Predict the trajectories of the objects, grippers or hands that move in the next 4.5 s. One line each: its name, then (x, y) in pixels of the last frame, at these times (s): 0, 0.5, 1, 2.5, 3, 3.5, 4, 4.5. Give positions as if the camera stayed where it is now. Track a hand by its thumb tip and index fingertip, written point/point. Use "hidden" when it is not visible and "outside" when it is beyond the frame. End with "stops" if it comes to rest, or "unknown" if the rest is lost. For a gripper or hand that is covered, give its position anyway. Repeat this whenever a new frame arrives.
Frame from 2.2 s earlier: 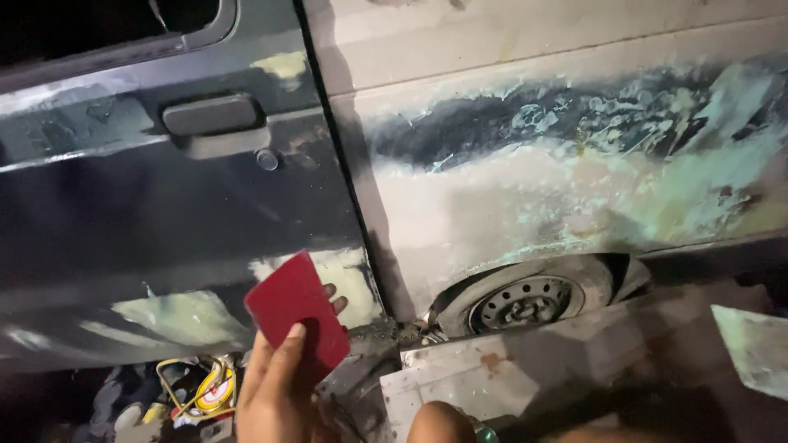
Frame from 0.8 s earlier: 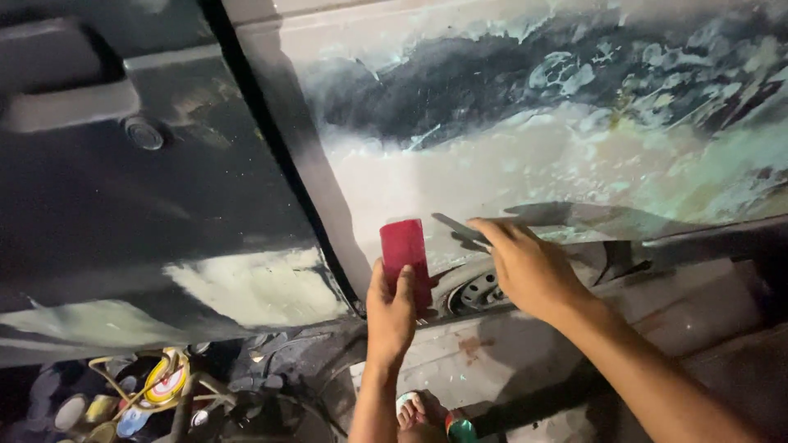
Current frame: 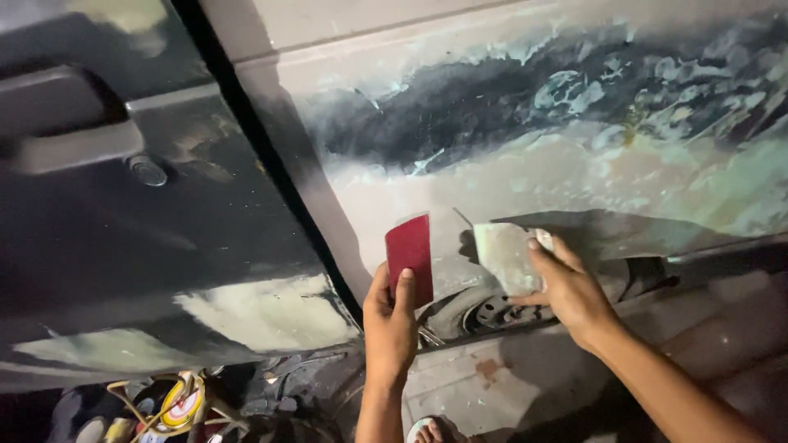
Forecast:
red plastic spreader: (410, 258) (409, 250) (405, 238) (439, 263) (419, 286) (387, 286) (438, 301) (427, 295)
putty-stained metal scraper: (508, 256) (505, 251) (477, 232) (484, 281) (490, 247) (465, 273) (510, 82) (450, 157)
left hand: (404, 270)/(418, 260) (410, 261)/(407, 256) (403, 247)/(400, 235) (422, 281)/(432, 257) (417, 292)/(421, 290) (377, 286)/(384, 275) (432, 325)/(437, 294) (423, 300)/(434, 286)
right hand: (531, 247)/(549, 234) (510, 253)/(511, 232) (489, 234)/(485, 224) (493, 270)/(497, 260) (505, 250)/(508, 237) (476, 285)/(449, 270) (519, 103)/(508, 59) (451, 192)/(416, 163)

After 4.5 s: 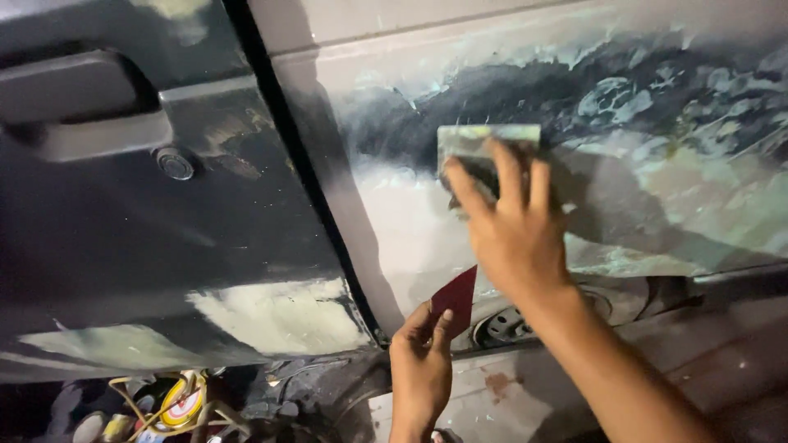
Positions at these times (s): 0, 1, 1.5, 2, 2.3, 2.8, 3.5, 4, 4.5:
red plastic spreader: (453, 303) (423, 313) (424, 310) (420, 253) (423, 277) (435, 298) (427, 285) (427, 303) (438, 336)
putty-stained metal scraper: (488, 160) (510, 205) (516, 184) (490, 257) (578, 161) (482, 262) (479, 280) (510, 253) (441, 319)
left hand: (449, 308)/(460, 294) (411, 311)/(413, 295) (409, 309)/(409, 294) (402, 256)/(403, 242) (412, 278)/(413, 260) (428, 296)/(422, 280) (435, 302)/(423, 311) (424, 311)/(420, 302) (425, 314)/(430, 311)
right hand: (486, 197)/(452, 165) (524, 229)/(514, 193) (521, 231)/(502, 173) (504, 282)/(481, 250) (576, 182)/(585, 147) (513, 284)/(475, 252) (478, 247)/(465, 238) (526, 223)/(524, 219) (475, 326)/(447, 320)

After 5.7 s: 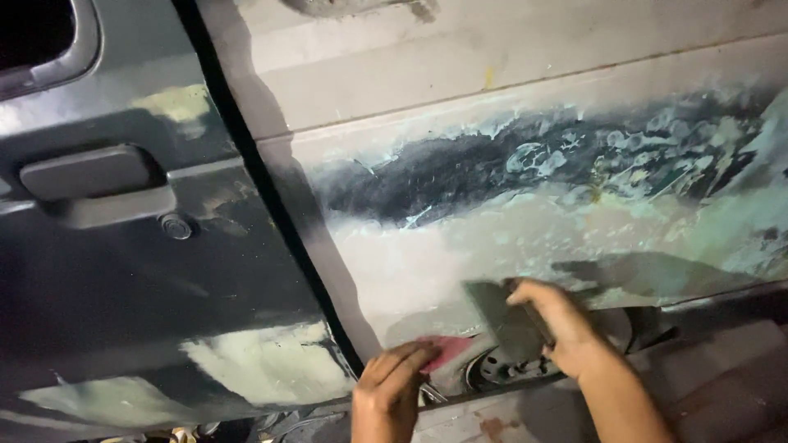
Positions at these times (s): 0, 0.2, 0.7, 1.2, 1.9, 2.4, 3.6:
red plastic spreader: (443, 351) (414, 357) (427, 378) (393, 339) (424, 361) (406, 349) (383, 351)
putty-stained metal scraper: (507, 317) (502, 292) (464, 339) (491, 368) (461, 307) (482, 324) (471, 320)
left hand: (428, 366)/(439, 350) (411, 361)/(412, 360) (410, 361)/(416, 359) (391, 350)/(393, 351) (404, 352)/(398, 367) (385, 347)/(383, 353) (368, 349)/(377, 339)
right hand: (513, 295)/(508, 295) (512, 285)/(523, 291) (467, 340)/(456, 341) (491, 350)/(486, 313) (472, 321)/(469, 309) (493, 340)/(471, 326) (489, 337)/(450, 321)

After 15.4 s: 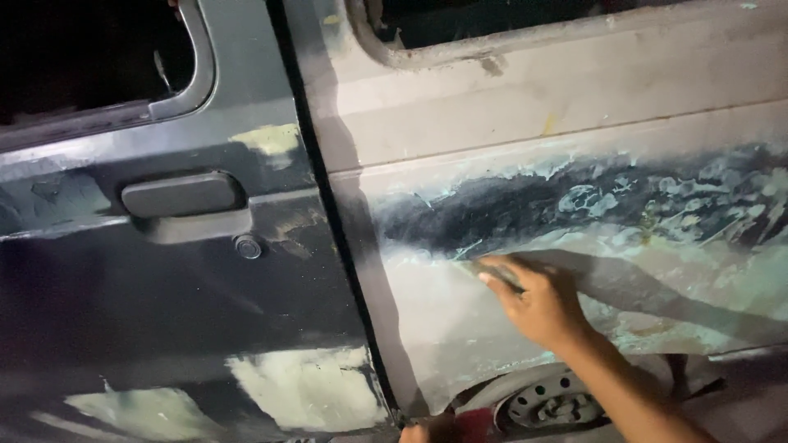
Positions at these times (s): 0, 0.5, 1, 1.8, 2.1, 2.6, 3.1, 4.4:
red plastic spreader: hidden hidden (449, 417) (471, 399) (469, 404) (465, 409) (461, 405) (461, 412)
putty-stained metal scraper: (489, 272) (478, 265) (481, 316) (532, 353) (518, 359) (500, 372) (499, 376) (527, 370)
right hand: (489, 280)/(485, 269) (477, 274)/(470, 264) (478, 314)/(485, 281) (543, 355)/(544, 331) (524, 355)/(510, 331) (509, 377)/(493, 356) (505, 388)/(495, 380) (565, 399)/(527, 357)

